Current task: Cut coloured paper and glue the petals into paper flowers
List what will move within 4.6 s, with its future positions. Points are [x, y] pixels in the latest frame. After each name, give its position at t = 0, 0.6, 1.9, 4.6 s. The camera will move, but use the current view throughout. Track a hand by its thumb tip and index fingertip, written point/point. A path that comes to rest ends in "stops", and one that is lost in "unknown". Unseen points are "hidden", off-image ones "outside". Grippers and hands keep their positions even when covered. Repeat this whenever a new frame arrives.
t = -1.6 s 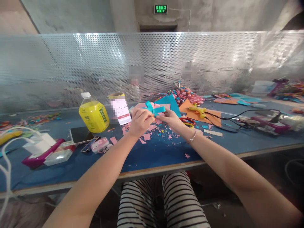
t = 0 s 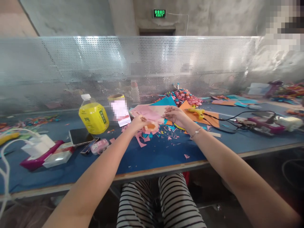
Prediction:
pink paper flower with orange centre: [151, 127] [149, 130] [153, 122] [158, 132]
left hand: [151, 123]/[146, 121] [155, 118]/[155, 119] [153, 117]/[151, 114] [143, 120]/[145, 119]
right hand: [167, 114]/[167, 109] [163, 118]/[161, 113] [158, 123]/[158, 119] unknown

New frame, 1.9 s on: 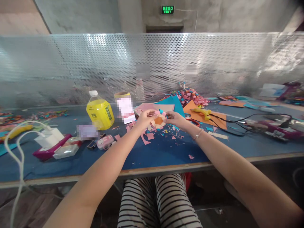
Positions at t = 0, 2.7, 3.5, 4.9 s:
pink paper flower with orange centre: [158, 120] [162, 131] stops
scissors with yellow and red handles: hidden hidden [172, 113] [179, 127]
left hand: [157, 115]/[156, 112] [148, 117]/[149, 117] [161, 116]/[164, 113] [151, 115]/[149, 114]

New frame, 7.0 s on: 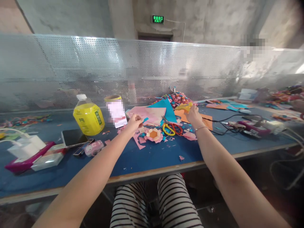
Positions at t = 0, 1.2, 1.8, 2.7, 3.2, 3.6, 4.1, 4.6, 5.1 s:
small blue paper petal: [145, 120] [153, 119] [151, 118] [152, 116] stops
yellow hot glue gun: [186, 108] [189, 117] stops
left hand: [145, 119]/[141, 119] [152, 123]/[152, 120] [150, 121]/[150, 119] [151, 119]/[152, 115] [152, 119]/[152, 117] [152, 119]/[153, 118] [153, 119]/[154, 118] [153, 120]/[151, 118] [154, 120]/[151, 120]
right hand: [184, 114]/[190, 108] [156, 120]/[155, 121] [155, 120]/[155, 121] [154, 118]/[155, 118] stops

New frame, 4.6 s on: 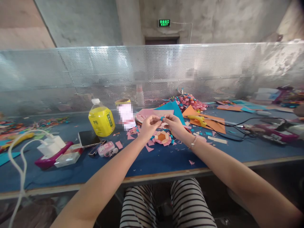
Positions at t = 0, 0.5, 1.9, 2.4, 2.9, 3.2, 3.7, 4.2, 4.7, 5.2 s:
small blue paper petal: [162, 118] [161, 119] [154, 117] [154, 117] [152, 116] [153, 117] stops
yellow hot glue gun: [199, 120] [199, 120] [198, 119] [189, 113] [177, 105] [171, 108] stops
left hand: [161, 122]/[159, 120] [162, 122]/[159, 123] [154, 119]/[151, 119] [156, 119]/[152, 118] [153, 118]/[149, 118] [154, 119]/[150, 118] stops
right hand: [162, 119]/[164, 120] [162, 120]/[164, 120] [199, 115]/[201, 115] unknown

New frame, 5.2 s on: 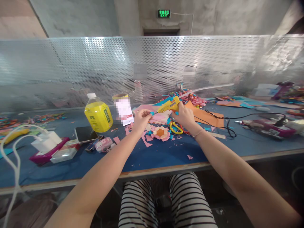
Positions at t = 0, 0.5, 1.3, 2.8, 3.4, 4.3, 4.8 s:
pink paper flower with orange centre: [161, 132] [161, 132] [161, 132] [161, 132] [162, 133] [155, 119] [154, 117]
small blue paper petal: [152, 113] [153, 114] [151, 112] [163, 111] [169, 108] stops
yellow hot glue gun: [170, 105] [170, 105] hidden [196, 114] [196, 114] [196, 114] hidden
left hand: [153, 114]/[150, 113] [153, 116]/[151, 113] [152, 114]/[148, 114] [160, 122]/[157, 120] [160, 133]/[160, 125] [156, 119]/[152, 116] [154, 116]/[149, 114]

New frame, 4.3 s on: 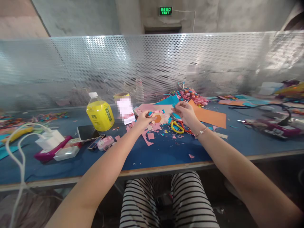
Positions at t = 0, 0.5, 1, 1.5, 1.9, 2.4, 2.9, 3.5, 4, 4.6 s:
pink paper flower with orange centre: [157, 118] [156, 116] [156, 123] [152, 123] [154, 125] [156, 119] [157, 122] stops
small blue paper petal: [173, 107] [173, 107] [174, 107] [173, 108] [174, 109] [173, 108] [170, 111] [165, 117] stops
left hand: [157, 118]/[153, 115] [155, 115]/[150, 113] [157, 122]/[156, 113] [154, 125]/[159, 115] [155, 128]/[156, 118] [154, 118]/[153, 111] [155, 120]/[157, 112] stops
right hand: [175, 106]/[179, 106] [174, 106]/[178, 107] [174, 106]/[179, 107] [175, 107]/[178, 108] [175, 107]/[178, 108] [175, 108]/[178, 108] [171, 110]/[173, 109] [164, 118]/[166, 117] stops

